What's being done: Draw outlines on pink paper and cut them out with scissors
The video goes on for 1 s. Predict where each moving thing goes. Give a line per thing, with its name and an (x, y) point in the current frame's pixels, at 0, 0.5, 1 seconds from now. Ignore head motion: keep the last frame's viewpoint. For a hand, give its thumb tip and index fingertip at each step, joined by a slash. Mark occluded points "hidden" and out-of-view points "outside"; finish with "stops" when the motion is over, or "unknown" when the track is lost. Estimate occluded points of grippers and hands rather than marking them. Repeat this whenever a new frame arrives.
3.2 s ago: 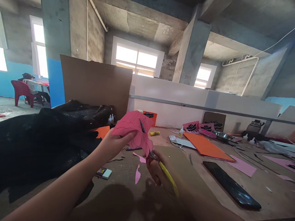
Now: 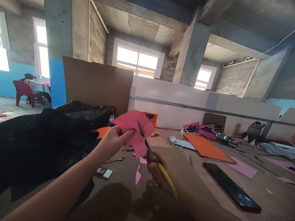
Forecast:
left hand: (136, 130)/(131, 138) (136, 128)/(132, 137) (138, 129)/(135, 128)

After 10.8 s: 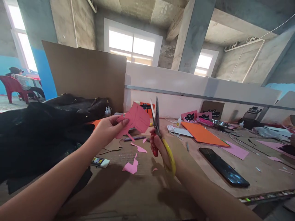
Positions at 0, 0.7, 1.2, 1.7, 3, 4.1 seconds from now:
pink paper with drawn outlines: (136, 120) (131, 113) stops
yellow and red handled scissors: (159, 136) (148, 144) (148, 144) hidden (148, 144) (147, 145)
left hand: (133, 121)/(129, 126) (126, 115)/(121, 123) stops
right hand: (151, 134)/(149, 135) (143, 148)/(143, 143) (141, 151)/(143, 149) unknown

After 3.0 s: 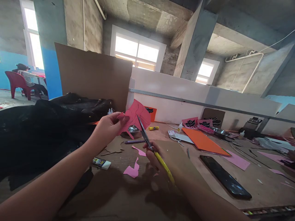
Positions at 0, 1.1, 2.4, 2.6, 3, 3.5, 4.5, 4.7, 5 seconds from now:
left hand: (132, 117)/(125, 125) (132, 118)/(126, 124) (130, 118)/(128, 120) stops
right hand: (147, 150)/(145, 152) (146, 152)/(144, 152) (143, 154)/(143, 154) (143, 154)/(143, 153) (144, 154)/(144, 154) (143, 154)/(144, 153) (144, 156)/(143, 154) stops

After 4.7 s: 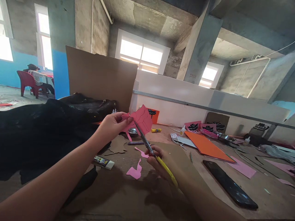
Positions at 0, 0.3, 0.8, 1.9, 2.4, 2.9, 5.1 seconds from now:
left hand: (136, 119)/(133, 121) (135, 119)/(132, 121) (135, 119)/(132, 121) (141, 125)/(138, 128) (142, 126)/(141, 129) (142, 126)/(141, 130) (141, 123)/(138, 129)
right hand: (148, 158)/(146, 156) (149, 158)/(146, 155) (148, 159)/(145, 156) (154, 155)/(148, 154) (151, 152)/(147, 151) (150, 153)/(146, 151) (149, 155)/(147, 151)

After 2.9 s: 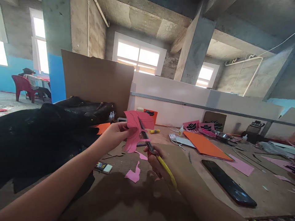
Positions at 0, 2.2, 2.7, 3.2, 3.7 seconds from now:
left hand: (138, 128)/(138, 132) (138, 125)/(135, 131) (136, 123)/(130, 130) (137, 126)/(133, 132) (138, 126)/(133, 133)
right hand: (147, 155)/(144, 153) (147, 157)/(145, 153) (147, 159)/(145, 154) (148, 156)/(147, 162) (147, 155)/(146, 159)

